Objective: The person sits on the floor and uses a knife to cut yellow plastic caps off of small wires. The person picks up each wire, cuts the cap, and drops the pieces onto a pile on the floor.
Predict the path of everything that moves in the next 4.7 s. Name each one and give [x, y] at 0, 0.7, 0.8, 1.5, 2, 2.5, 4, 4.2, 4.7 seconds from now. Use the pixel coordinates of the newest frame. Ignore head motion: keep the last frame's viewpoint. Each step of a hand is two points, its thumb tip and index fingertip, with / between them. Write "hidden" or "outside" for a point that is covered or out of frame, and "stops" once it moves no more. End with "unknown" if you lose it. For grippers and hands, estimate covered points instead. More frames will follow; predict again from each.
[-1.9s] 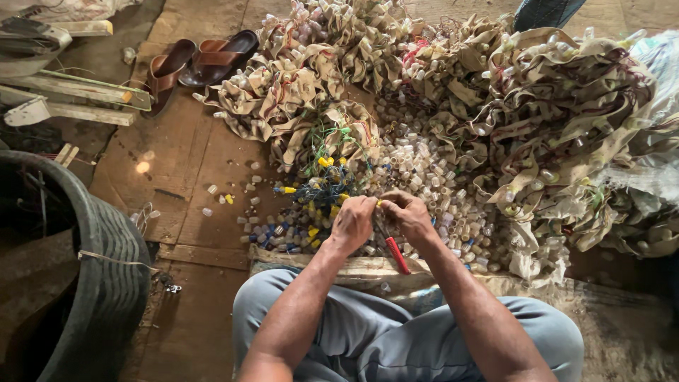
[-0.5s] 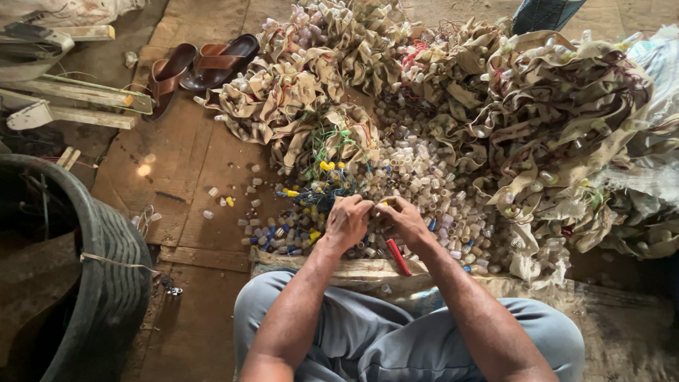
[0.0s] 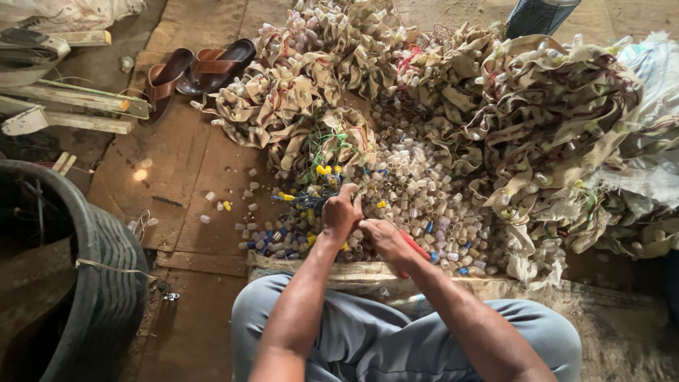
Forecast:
blue wire bundle with yellow caps: [316, 196] [316, 193] [315, 191] [325, 189] [331, 187] [331, 197] stops
yellow plastic cap: hidden [401, 205] [417, 190] [416, 200] stops
left hand: [360, 195]/[354, 187] [350, 182]/[350, 181] [346, 179]/[348, 182] [337, 193]/[337, 191] [345, 210]/[351, 194] [378, 215]/[380, 214] [370, 221]/[376, 216] [372, 220]/[381, 211] [376, 210]/[381, 206]
right hand: [359, 224]/[361, 239] [395, 209]/[397, 191] [411, 205]/[419, 184] [338, 216]/[343, 211] [405, 206]/[406, 224] [396, 204]/[397, 221] [407, 201]/[410, 193] [398, 207]/[393, 208] [398, 210]/[401, 202]

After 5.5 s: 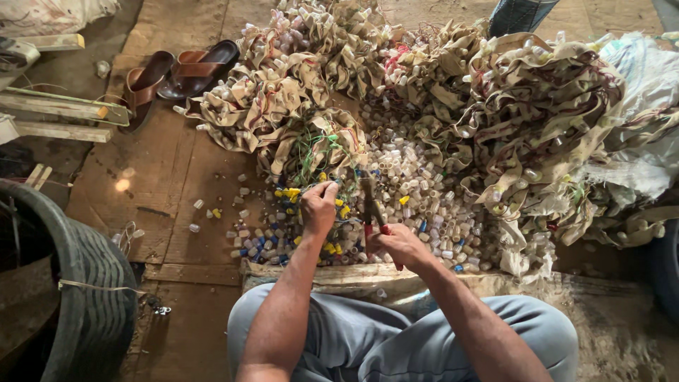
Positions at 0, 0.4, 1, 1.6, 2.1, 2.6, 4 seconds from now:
red-handled cutting pliers: [372, 216] [363, 223] [363, 216] [389, 215] [391, 224] [408, 242] [408, 242]
left hand: [334, 184]/[333, 183] [335, 186]/[335, 185] [341, 192]/[338, 189] [341, 194]/[344, 192] [324, 216]/[310, 218] [355, 207]/[361, 212] [357, 219]/[361, 217]
right hand: [374, 239]/[371, 246] [361, 243]/[371, 251] [362, 238]/[375, 237] [380, 217]/[384, 231] [386, 230]/[391, 236] [365, 218]/[366, 209] [381, 216]/[377, 203]

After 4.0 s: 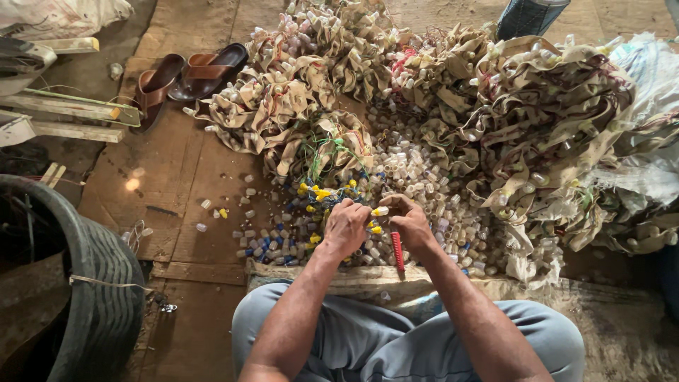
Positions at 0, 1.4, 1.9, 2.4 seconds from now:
red-handled cutting pliers: [396, 245] [395, 243] [403, 205] [373, 224]
left hand: [362, 221]/[365, 219] [359, 200]/[356, 206] [355, 198]/[355, 198] [345, 192]/[344, 189]
right hand: [386, 218]/[382, 205] [391, 232]/[413, 217] [398, 224]/[400, 222] [385, 255]/[384, 255]

